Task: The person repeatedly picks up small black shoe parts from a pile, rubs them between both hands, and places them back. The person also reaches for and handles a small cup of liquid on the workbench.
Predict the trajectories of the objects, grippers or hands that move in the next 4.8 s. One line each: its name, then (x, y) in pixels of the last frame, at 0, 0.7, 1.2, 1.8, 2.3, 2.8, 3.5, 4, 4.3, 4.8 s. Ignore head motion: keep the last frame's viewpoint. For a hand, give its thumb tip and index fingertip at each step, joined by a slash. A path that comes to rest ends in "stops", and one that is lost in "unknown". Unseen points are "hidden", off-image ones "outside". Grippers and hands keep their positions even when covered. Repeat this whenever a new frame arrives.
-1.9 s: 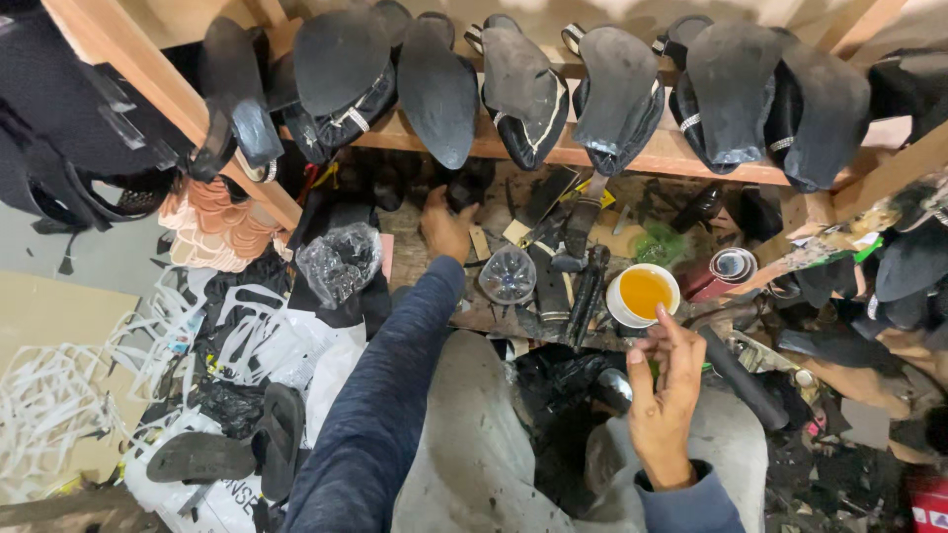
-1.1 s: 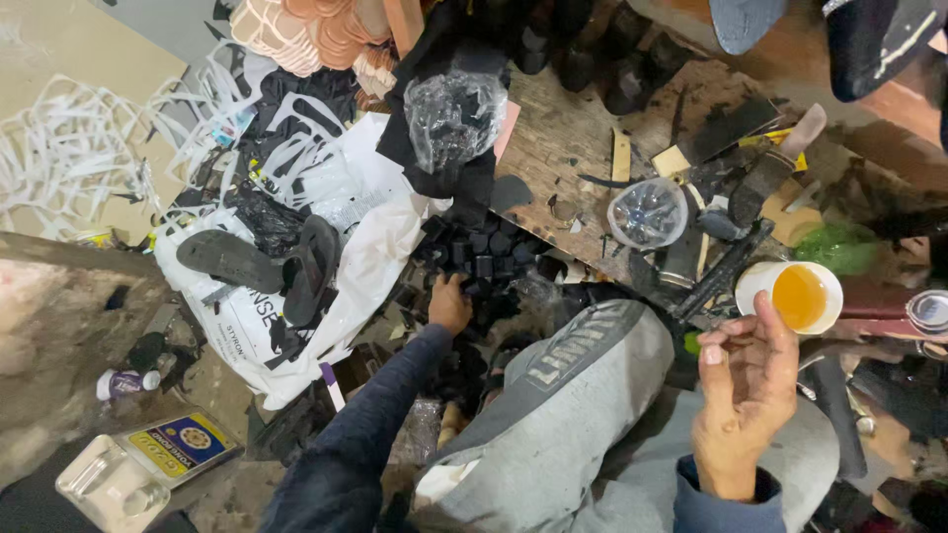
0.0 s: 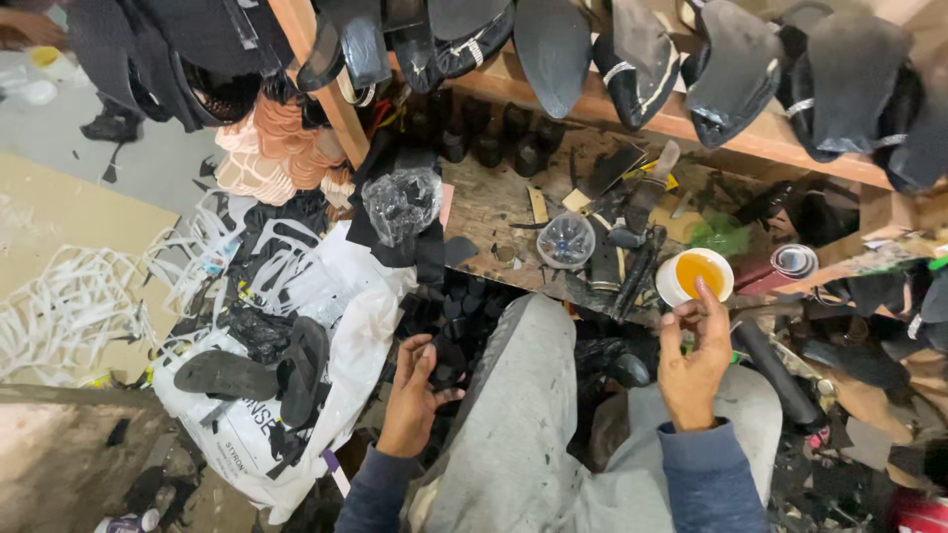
black block heel: (443, 363) (483, 371) (592, 357) (599, 365) (600, 370) (603, 376) (580, 377) (573, 379) (573, 387) (569, 372)
left hand: (427, 353)/(435, 339) (490, 391)/(485, 348) (583, 385)/(579, 319) (612, 397)/(580, 353) (605, 400)/(585, 348) (601, 402)/(593, 340) (533, 340)/(590, 344) (538, 325)/(575, 342) (560, 330)/(577, 361) (545, 322)/(574, 357)
right hand: (669, 317)/(700, 282) (667, 296)/(682, 283) (693, 407)/(657, 347) (635, 448)/(630, 363) (627, 440)/(619, 364) (617, 448)/(612, 359) (622, 446)/(598, 366) (607, 448)/(581, 380) (619, 454)/(589, 385) (637, 466)/(581, 413)

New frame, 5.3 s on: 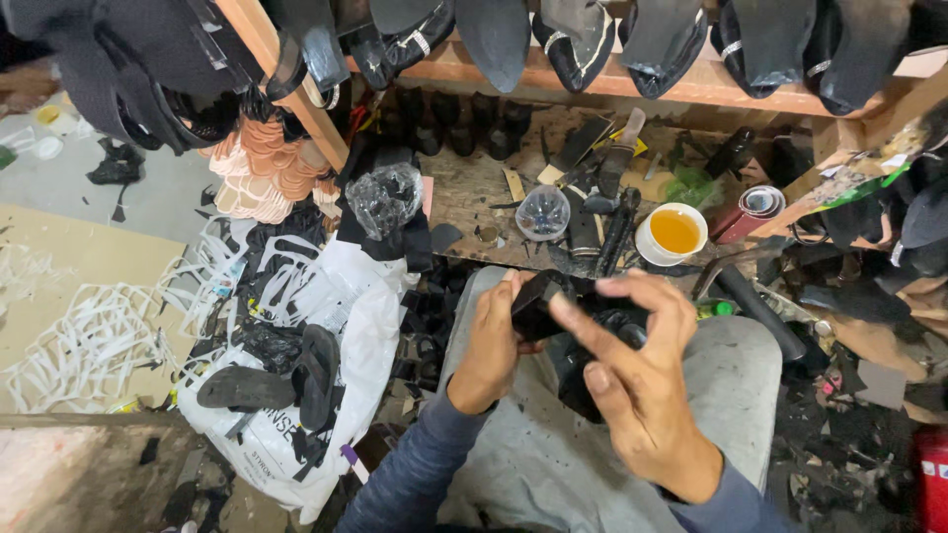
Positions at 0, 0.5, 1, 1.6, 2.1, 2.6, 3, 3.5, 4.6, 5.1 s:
black block heel: (541, 305) (533, 305) (471, 202) (480, 172) stops
black block heel: hidden hidden hidden hidden hidden (449, 341) (450, 324) (484, 332) (564, 322) (555, 324)
left hand: (506, 275)/(547, 286) (497, 283)/(537, 291) (475, 208)/(473, 197) (479, 198)/(457, 176) (473, 343)/(463, 314) (465, 332)/(443, 323) (417, 324)/(435, 307) (492, 357)/(468, 316) (586, 360)/(546, 322) (563, 356)/(542, 295)
right hand: (589, 363)/(562, 306) (552, 338)/(545, 287) (692, 260)/(712, 217) (651, 270)/(685, 223) (676, 265)/(744, 218) (676, 273)/(721, 228) (681, 256)/(728, 209) (656, 257)/(671, 246) (628, 372)/(597, 294) (625, 383)/(590, 309)

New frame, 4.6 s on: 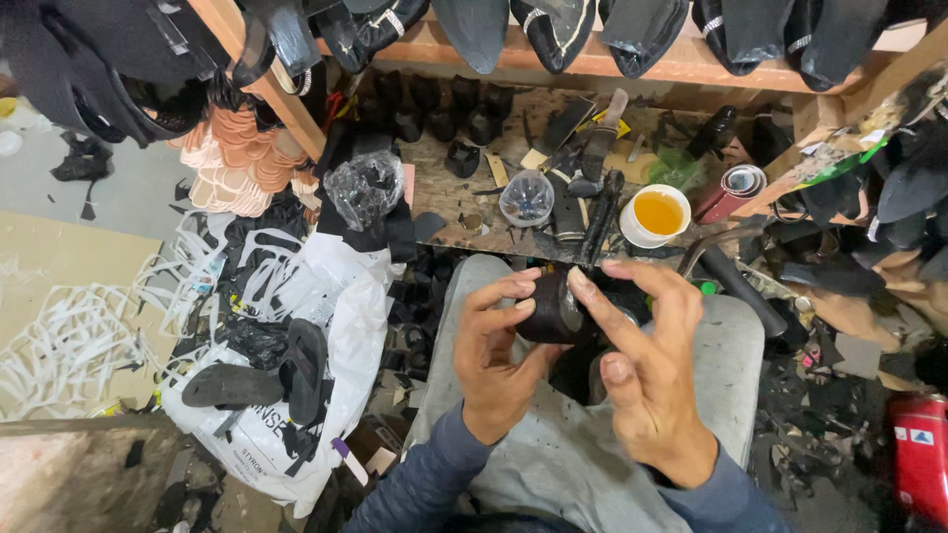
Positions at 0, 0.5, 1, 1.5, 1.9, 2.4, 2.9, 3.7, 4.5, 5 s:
black block heel: (550, 308) (540, 311) (539, 315) (540, 313) (536, 335) (524, 309) (521, 285) (428, 165) stops
left hand: (573, 345)/(531, 309) (550, 342)/(528, 281) (512, 323)/(541, 277) (496, 296)/(548, 283) (512, 292)/(543, 311) (489, 277)/(532, 288) (485, 275)/(516, 261) (446, 179)/(415, 158) (471, 312)/(466, 292) (447, 325)/(450, 315)
right hand: (613, 356)/(582, 279) (611, 367)/(576, 294) (631, 367)/(563, 308) (575, 373)/(537, 318) (577, 359)/(537, 307) (594, 364)/(553, 319) (541, 332)/(521, 287) (628, 257)/(632, 220) (629, 271)/(654, 223) (645, 256)/(670, 215)

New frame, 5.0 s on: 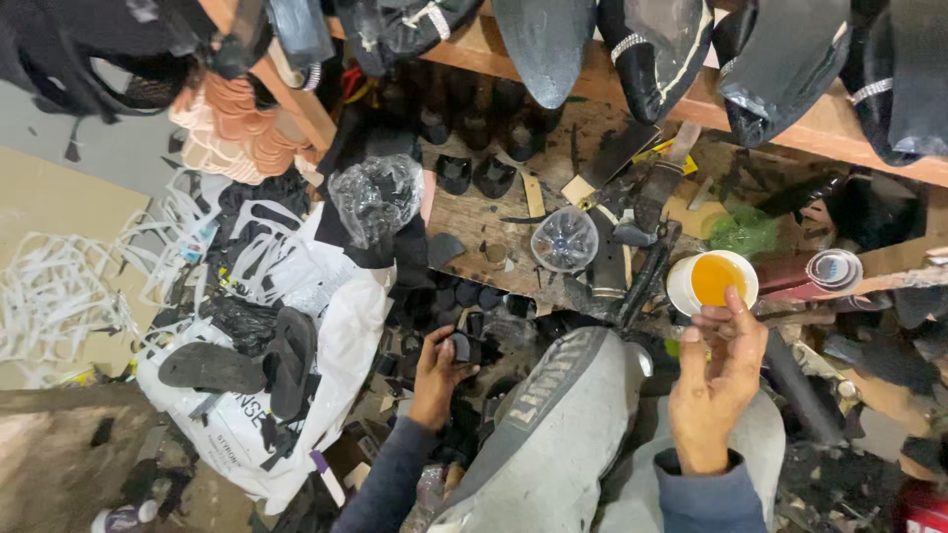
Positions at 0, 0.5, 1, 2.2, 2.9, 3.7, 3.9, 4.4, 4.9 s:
black block heel: (462, 348) (436, 374) (502, 390) (597, 453) (580, 436) (566, 433) (566, 439) (555, 407) (470, 287)
left hand: (448, 345)/(453, 332) (419, 376)/(423, 342) (481, 398)/(479, 356) (587, 462)/(565, 417) (539, 419)/(566, 370) (520, 367)/(569, 391) (524, 370)/(564, 394) (505, 360)/(552, 365) (450, 296)/(472, 282)
right hand: (692, 331)/(733, 292) (697, 299)/(733, 261) (693, 302)/(711, 303) outside/(621, 405) outside/(604, 448) outside/(589, 430) (611, 518)/(577, 422) (611, 514)/(587, 413) (731, 341)/(715, 278)

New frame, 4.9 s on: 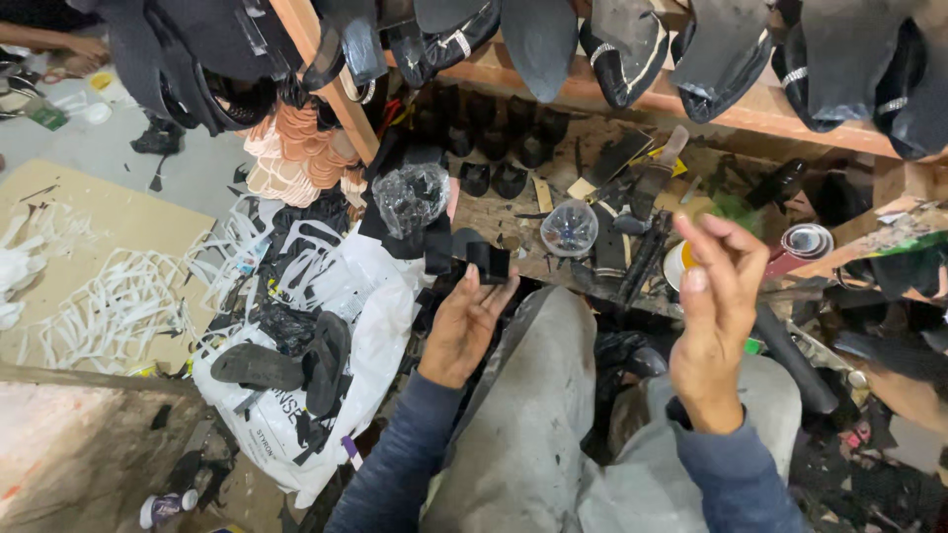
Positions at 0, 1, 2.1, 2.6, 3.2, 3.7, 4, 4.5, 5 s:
black block heel: (487, 262) (493, 207) stops
black block heel: hidden hidden (492, 318) (540, 322) (593, 329) (590, 337) (579, 335) (573, 338) (572, 332)
left hand: (471, 276)/(490, 266) (489, 344)/(487, 329) (468, 326)/(474, 310) (524, 342)/(529, 305) (605, 373)/(576, 320) (596, 376)/(573, 322) (575, 369)/(569, 306) (533, 333)/(579, 301) (520, 306)/(574, 303)
right hand: (696, 272)/(682, 226) (658, 280)/(670, 239) (652, 278)/(675, 232) (677, 277)/(694, 270) (632, 388)/(617, 314) (622, 391)/(615, 313) (631, 397)/(615, 322) (613, 400)/(592, 330) (586, 424)/(558, 356)

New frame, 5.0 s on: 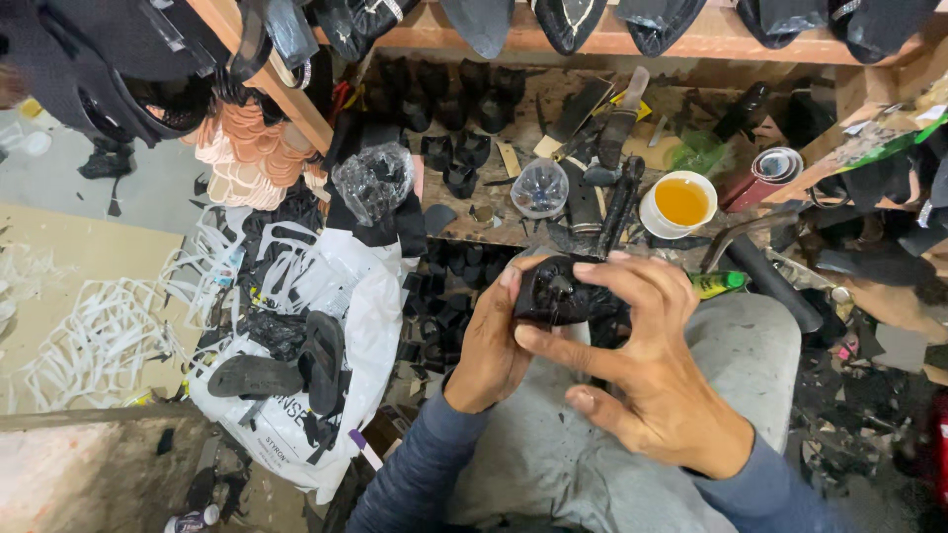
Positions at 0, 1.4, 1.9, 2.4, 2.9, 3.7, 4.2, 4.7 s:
black block heel: (552, 293) (444, 228) (425, 200) (425, 192) stops
black block heel: hidden hidden hidden hidden hidden (471, 296) (467, 323) (487, 304)
left hand: (498, 275)/(553, 264) (448, 247)/(450, 230) (443, 209)/(405, 191) (465, 327)/(459, 312) (486, 317)/(477, 298) (429, 319)/(451, 287) (471, 358)/(457, 304) (491, 323)/(473, 283)
right hand: (575, 383)/(539, 320) (718, 206)/(694, 149) (675, 209)/(672, 164) (754, 197)/(742, 179) (718, 205)/(736, 164) (667, 235)/(692, 189) (655, 237)/(680, 190) (676, 235)/(692, 226)

